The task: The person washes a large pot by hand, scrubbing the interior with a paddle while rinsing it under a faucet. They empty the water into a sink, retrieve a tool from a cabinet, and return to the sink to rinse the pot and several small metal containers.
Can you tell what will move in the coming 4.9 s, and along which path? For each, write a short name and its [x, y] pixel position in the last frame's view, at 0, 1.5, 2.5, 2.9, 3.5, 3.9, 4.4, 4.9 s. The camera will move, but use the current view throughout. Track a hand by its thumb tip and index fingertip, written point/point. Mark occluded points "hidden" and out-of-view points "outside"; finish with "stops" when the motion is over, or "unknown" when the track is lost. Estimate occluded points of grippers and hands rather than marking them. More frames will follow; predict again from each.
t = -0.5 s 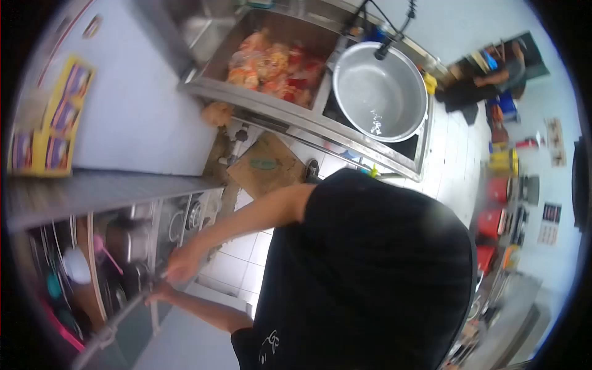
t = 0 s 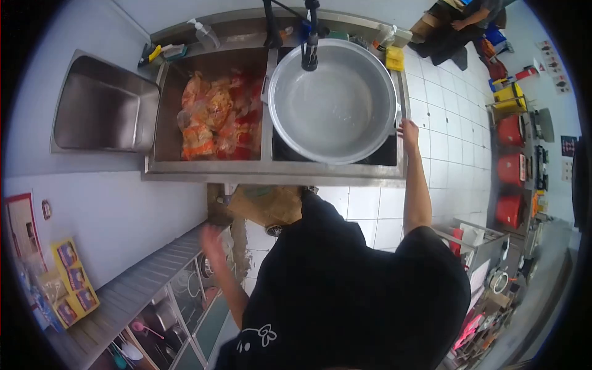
large aluminium pot: [332, 101] [360, 91] [410, 73] [413, 64] [402, 68] [386, 68] [352, 77] [379, 78]
left hand: [205, 229]/[208, 223] [280, 80]/[273, 85] [352, 91]/[362, 93] [377, 94]/[392, 101] [370, 98]/[372, 109] [341, 81]/[354, 87] [295, 60]/[295, 65] [327, 72]/[329, 78]
right hand: [403, 115]/[400, 117] [449, 68]/[441, 68] outside outside outside outside [472, 32]/[457, 31] [474, 9]/[458, 7]

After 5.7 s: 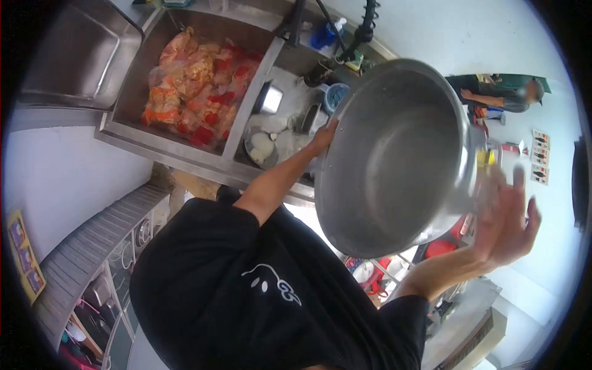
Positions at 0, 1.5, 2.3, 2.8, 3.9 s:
large aluminium pot: [395, 159] [346, 296] [326, 281] [327, 290] [368, 296]
small metal ladle: [283, 131] [283, 131] [294, 126] [292, 90] [320, 136]
left hand: [336, 118]/[338, 126] [298, 34]/[297, 34] [293, 132]/[289, 131] [291, 95]/[286, 95] [363, 212]/[358, 218]
right hand: [529, 187]/[515, 166] outside outside outside outside

